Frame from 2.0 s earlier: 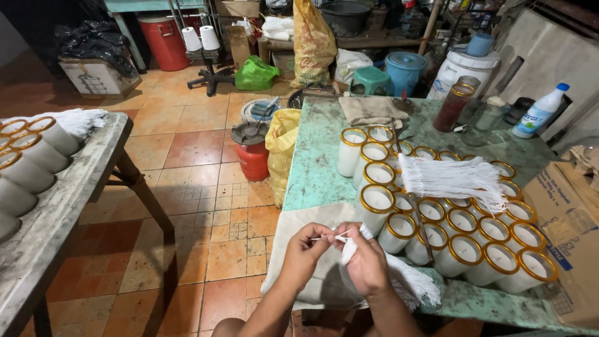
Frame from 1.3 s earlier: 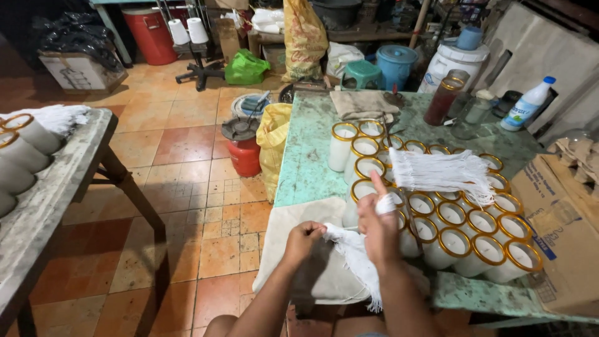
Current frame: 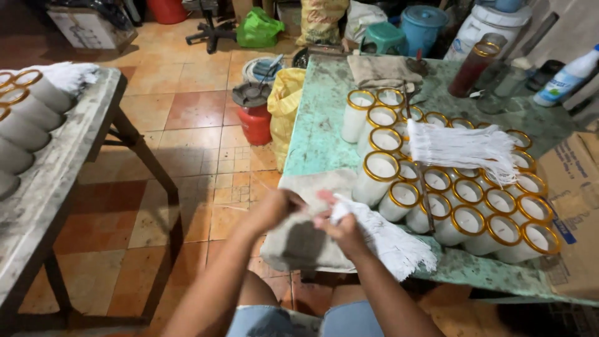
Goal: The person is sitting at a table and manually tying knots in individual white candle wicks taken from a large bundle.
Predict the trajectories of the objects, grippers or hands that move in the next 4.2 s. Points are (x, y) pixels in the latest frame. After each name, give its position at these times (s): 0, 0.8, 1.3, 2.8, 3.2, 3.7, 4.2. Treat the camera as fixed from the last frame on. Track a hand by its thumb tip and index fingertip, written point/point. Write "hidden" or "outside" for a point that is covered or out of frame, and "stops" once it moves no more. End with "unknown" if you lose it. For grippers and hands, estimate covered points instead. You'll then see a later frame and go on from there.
bundle of white candle wicks: (384, 236) (371, 232) (370, 230) (394, 238) (398, 239) (398, 240) (402, 247)
single white wick: (304, 212) (314, 214) (316, 216) (334, 191) (328, 179) (334, 178) (340, 187)
left hand: (294, 206)/(302, 205) (289, 207)/(293, 206) (288, 218)/(286, 220) (330, 192)/(330, 194) (326, 178)/(326, 177) (332, 182)/(331, 181) (340, 186)/(339, 181)
right hand: (315, 220)/(321, 195) (383, 222)/(379, 220) (400, 225)/(399, 224) (336, 190)/(334, 192) (333, 185)/(333, 182) (340, 182)/(342, 177) (356, 176)/(353, 185)

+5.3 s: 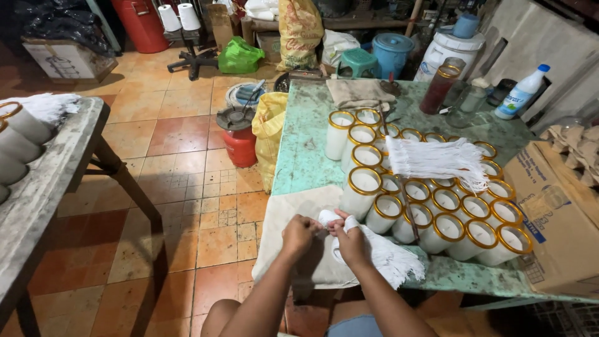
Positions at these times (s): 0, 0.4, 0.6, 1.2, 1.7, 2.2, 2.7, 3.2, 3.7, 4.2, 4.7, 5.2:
bundle of white candle wicks: (379, 251) (379, 250) (379, 250) (381, 251) (380, 253) (383, 249) (362, 246) (383, 249) (355, 242) (357, 242) (358, 243) (372, 248)
single white wick: hidden hidden hidden (300, 217) (310, 219) (310, 220) (323, 230) (336, 239) (303, 243) (311, 243) (307, 235) (312, 231)
left hand: (320, 227)/(320, 229) (314, 226)/(314, 227) (320, 233)/(317, 231) (266, 199)/(268, 202) (295, 208)/(295, 208) (305, 212)/(304, 213) (233, 180)/(238, 182) (332, 233)/(333, 243) (261, 234)/(265, 235) (277, 247)/(278, 246) (275, 228)/(272, 231) (262, 233)/(264, 229)
right hand: (337, 225)/(337, 210) (334, 228)/(332, 212) (333, 228)/(331, 213) (334, 227)/(333, 212) (321, 220)/(320, 214) (325, 215)/(323, 213) (385, 192)/(381, 194) (345, 223)/(343, 224) (374, 229)/(371, 235) (377, 230)/(376, 235) (373, 231)/(373, 237) (344, 229)/(347, 230)

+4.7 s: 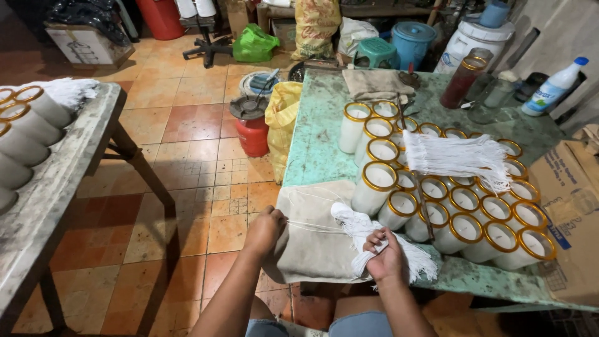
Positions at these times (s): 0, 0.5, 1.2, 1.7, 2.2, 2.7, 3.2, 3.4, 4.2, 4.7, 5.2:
bundle of white candle wicks: (369, 238) (383, 243) (383, 246) (389, 249) (391, 249) (393, 249) (367, 239) (368, 240) (387, 242) (372, 244) (370, 244)
single white wick: (316, 227) (322, 224) (330, 217) (327, 208) (332, 209) (339, 210) hidden hidden hidden hidden hidden
single white wick: hidden hidden hidden hidden hidden hidden hidden hidden (308, 216) (329, 229) (333, 238)
left hand: (284, 219)/(282, 222) (272, 224)/(273, 219) (330, 219)/(327, 220) (324, 208)/(324, 204) (332, 211)/(330, 212) (334, 211)/(334, 207) (322, 222)/(321, 221) (289, 208)/(287, 211) (277, 207)/(276, 204) (316, 224)/(309, 233) (308, 227)/(307, 223)
right hand: (384, 227)/(384, 232) (355, 223)/(357, 224) (333, 216)/(327, 214) (331, 212)/(330, 213) (337, 210)/(337, 207) (355, 198)/(348, 207) (395, 197)/(381, 181) (391, 198)/(401, 172) (333, 234)/(331, 233) (369, 225)/(367, 226) (373, 236)/(371, 239)

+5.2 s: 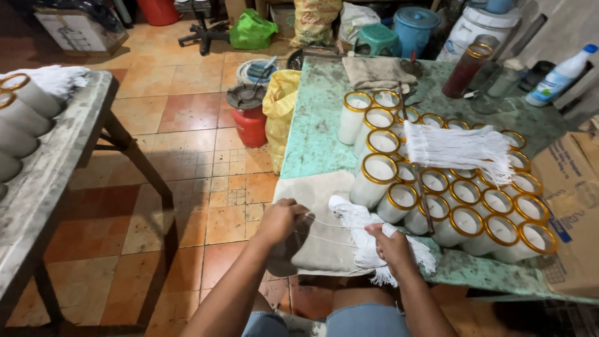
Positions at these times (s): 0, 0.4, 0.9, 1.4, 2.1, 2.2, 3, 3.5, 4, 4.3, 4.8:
bundle of white candle wicks: (367, 236) (370, 236) (369, 236) (370, 233) (391, 240) (385, 234) (393, 242) (395, 241) (370, 234) (372, 236) (388, 237)
single white wick: (329, 229) (322, 225) (319, 231) (311, 217) (341, 215) (344, 229) (342, 211) (347, 211) (377, 205) hidden hidden
left hand: (305, 218)/(304, 215) (289, 215)/(289, 211) (283, 228)/(284, 227) (276, 214)/(272, 210) (338, 217)/(338, 217) (343, 224)/(345, 222) (340, 211)/(338, 212) (340, 211)/(341, 208) (346, 210)/(346, 206) (341, 218)/(329, 214) (206, 155)/(205, 160)
right hand: (370, 227)/(368, 230) (388, 222)/(388, 232) (390, 221)/(391, 232) (387, 219)/(389, 215) (345, 215)/(343, 213) (338, 222)/(335, 222) (347, 210)/(344, 211) (359, 204)/(353, 207) (388, 203)/(391, 179) (392, 199)/(413, 174) (348, 208)/(351, 197)

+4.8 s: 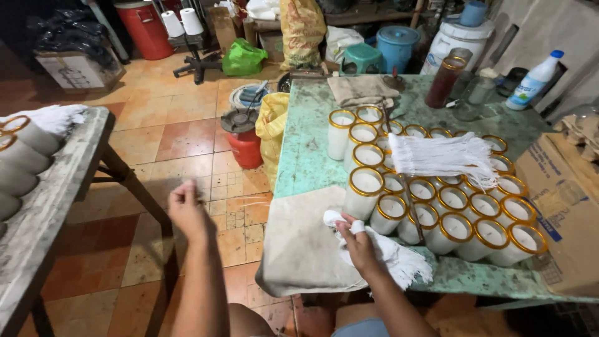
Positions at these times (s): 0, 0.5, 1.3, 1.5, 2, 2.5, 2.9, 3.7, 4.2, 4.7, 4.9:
bundle of white candle wicks: (384, 251) (385, 251) (365, 247) (364, 247) (366, 247) (365, 247) (381, 253) (378, 251) (386, 257) stops
single white wick: (253, 201) (322, 238) (322, 234) (326, 240) (319, 231) (315, 226) (320, 232) (332, 246) (332, 230) (333, 227) (341, 226)
left hand: (200, 181)/(199, 186) (323, 238)/(319, 234) (285, 232)/(286, 229) (308, 249)/(306, 247) (290, 236)/(293, 240) (298, 224)/(293, 219) (295, 224)/(297, 218) (331, 235)/(332, 235) (329, 232)/(328, 230) (333, 229)/(331, 226) (337, 227)/(337, 223)
right hand: (341, 224)/(344, 213) (322, 246)/(321, 238) (393, 235)/(392, 235) (395, 235)/(394, 234) (402, 239)/(401, 238) (399, 239)/(397, 239) (348, 239)/(351, 238) (331, 238)/(320, 233) (336, 227)/(334, 227) (340, 224)/(339, 225) (357, 218)/(353, 221)

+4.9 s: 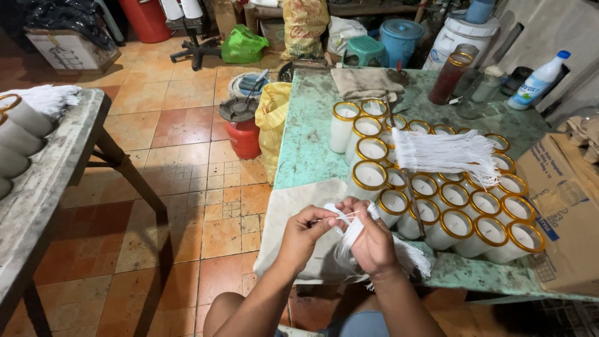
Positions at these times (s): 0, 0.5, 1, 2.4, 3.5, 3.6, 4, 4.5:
bundle of white candle wicks: (391, 249) (378, 243) (386, 249) (361, 239) (359, 240) (360, 241) (359, 240) (384, 247)
single white wick: hidden hidden hidden (309, 232) (308, 240) (309, 240) (299, 231) (330, 225)
left hand: (340, 217)/(340, 213) (335, 217)/(335, 213) (322, 216)/(320, 216) (273, 223)/(270, 228) (274, 237)/(275, 237) (277, 237)/(273, 234) (254, 225)/(258, 220) (327, 228)/(327, 225)
right hand: (361, 209)/(357, 212) (438, 199)/(440, 181) (344, 218)/(347, 205) (378, 224)/(362, 219) (376, 227)/(372, 231) (376, 228)/(374, 228) (364, 230)/(365, 228) (335, 227)/(331, 224)

